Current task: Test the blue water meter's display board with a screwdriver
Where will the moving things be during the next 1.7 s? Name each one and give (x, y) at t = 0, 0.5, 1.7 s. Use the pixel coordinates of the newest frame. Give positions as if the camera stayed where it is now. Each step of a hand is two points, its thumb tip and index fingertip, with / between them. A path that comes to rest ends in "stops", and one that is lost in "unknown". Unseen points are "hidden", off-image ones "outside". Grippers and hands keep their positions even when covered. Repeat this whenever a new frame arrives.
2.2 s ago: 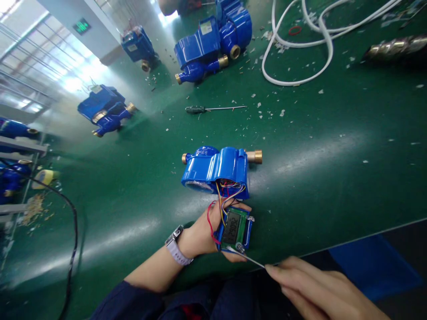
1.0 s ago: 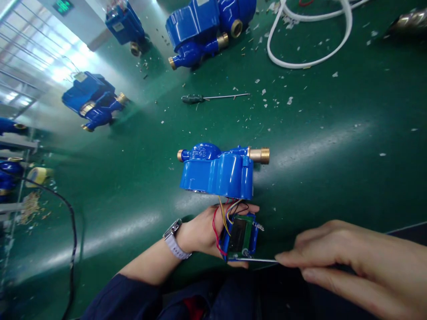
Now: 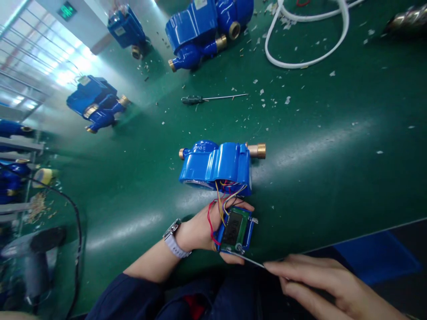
flat screwdriver with dark green handle: (270, 269) (260, 268) (261, 270)
left hand: (239, 276)/(249, 207) (194, 213)/(238, 198) (200, 219)/(240, 203)
right hand: (285, 274)/(260, 270) (282, 281)/(253, 271) (285, 284)/(254, 274)

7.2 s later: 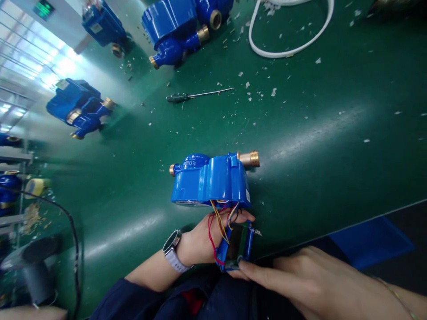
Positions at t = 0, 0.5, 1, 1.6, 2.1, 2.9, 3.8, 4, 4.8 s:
display board in blue housing: (237, 245) (236, 241) (236, 239) (241, 246) (242, 246) (241, 244) (240, 243) (239, 240) (246, 242)
flat screwdriver with dark green handle: hidden hidden hidden hidden (257, 267) (280, 284) (265, 275) (263, 271) hidden
left hand: (248, 269)/(250, 225) (245, 287)/(242, 217) (251, 277)/(240, 218) (249, 300)/(254, 219) (251, 293)/(257, 223) (249, 298)/(245, 221) (258, 299)/(245, 227) (255, 304)/(241, 228) (257, 292)/(244, 238)
right hand: (286, 281)/(236, 273) (283, 280)/(230, 253) (283, 287)/(231, 258) (302, 282)/(249, 279) (300, 278)/(242, 270) (292, 287)/(265, 287) (265, 291)/(247, 250) (265, 292)/(246, 251) (301, 285)/(243, 263)

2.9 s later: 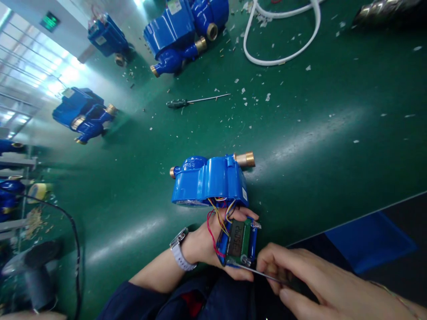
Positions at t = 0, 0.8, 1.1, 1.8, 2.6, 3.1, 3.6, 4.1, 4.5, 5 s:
display board in blue housing: (239, 242) (239, 241) (238, 239) (244, 239) (244, 238) (243, 238) (242, 238) (243, 237) (242, 233) (241, 232)
flat screwdriver with dark green handle: (277, 280) (263, 271) (261, 268) hidden hidden hidden hidden hidden (266, 275) (264, 273)
left hand: (247, 295)/(243, 219) (257, 295)/(243, 226) (254, 301)/(239, 226) (255, 288)/(242, 236) (256, 295)/(239, 238) (258, 298)/(240, 237) (255, 292)/(237, 235) (258, 296)/(237, 236) (257, 289)/(235, 230) (258, 290)/(234, 231)
right hand: (289, 283)/(263, 283) (263, 286)/(246, 249) (262, 288)/(245, 249) (297, 280)/(241, 261) (274, 278)/(239, 257) (269, 279)/(236, 255) (281, 276)/(235, 253) (263, 278)/(236, 251) (260, 275)/(233, 246) (269, 279)/(236, 247)

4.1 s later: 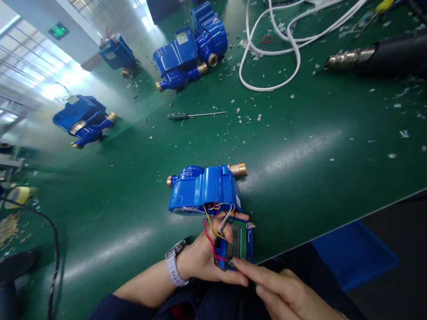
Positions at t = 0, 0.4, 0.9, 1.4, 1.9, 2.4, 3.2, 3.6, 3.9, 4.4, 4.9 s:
display board in blue housing: (234, 244) (233, 241) (232, 239) (234, 243) (233, 250) (232, 252) (234, 252) (230, 265) (210, 272) (201, 258) (200, 261)
flat screwdriver with dark green handle: hidden (255, 282) (253, 281) (276, 260) (247, 245) (255, 252) (288, 251) (300, 270) (307, 258) (268, 264) (239, 258)
left hand: (246, 304)/(228, 244) (246, 296)/(227, 238) (247, 297)/(225, 239) (246, 301)/(226, 239) (250, 291)/(234, 242) (249, 293)/(232, 244) (242, 300)/(231, 245) outside/(248, 240) (190, 283)/(222, 235) (204, 295)/(191, 228) (203, 303)/(202, 229)
right hand: (252, 286)/(227, 260) (249, 282)/(224, 256) (257, 285)/(227, 257) (263, 274)/(243, 241) (234, 271)/(245, 268) (244, 267)/(254, 275) (263, 253)/(272, 271) (292, 264)/(281, 250) (300, 250)/(283, 231) (275, 282)/(258, 251) (268, 280)/(239, 266)

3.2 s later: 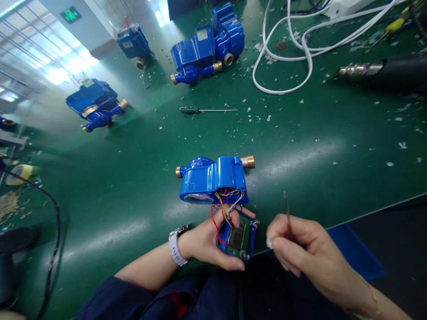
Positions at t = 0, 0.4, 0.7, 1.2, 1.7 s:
display board in blue housing: (238, 238) (236, 248) (218, 251) (206, 242) (205, 245)
flat screwdriver with dark green handle: (292, 236) (299, 258) (305, 250) (270, 250) (244, 241)
left hand: (244, 280)/(236, 231) (226, 295)/(254, 227) (200, 258)/(229, 221) (208, 274)/(197, 215) (207, 281)/(208, 216)
right hand: (268, 237)/(275, 254) (292, 252)/(281, 241) (299, 242)/(284, 226) (276, 267)/(261, 238) (271, 261)/(245, 248)

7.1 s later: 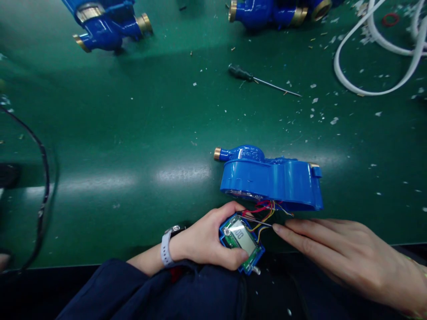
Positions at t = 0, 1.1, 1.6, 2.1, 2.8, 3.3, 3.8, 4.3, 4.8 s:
display board in blue housing: (242, 243) (248, 253) (251, 249) (252, 248) (255, 253) (255, 247) (256, 249) (262, 252) (263, 257)
flat screwdriver with dark green handle: (280, 228) (297, 232) (308, 234) (303, 237) (320, 246) (307, 239) (296, 237) (327, 238) (344, 241)
left hand: (243, 258)/(251, 222) (246, 273)/(259, 233) (259, 276)/(262, 224) (260, 274)/(262, 224) (259, 284)/(269, 229) (271, 291)/(273, 214) (276, 291)/(266, 216) (286, 297)/(273, 226) (277, 286)/(273, 234)
right hand: (315, 240)/(279, 232) (343, 234)/(294, 233) (352, 247)/(303, 236) (352, 249)/(299, 243) (356, 250)/(310, 255) (315, 239)/(292, 238) (336, 257)/(289, 233) (300, 237)/(288, 242) (277, 239)/(283, 237)

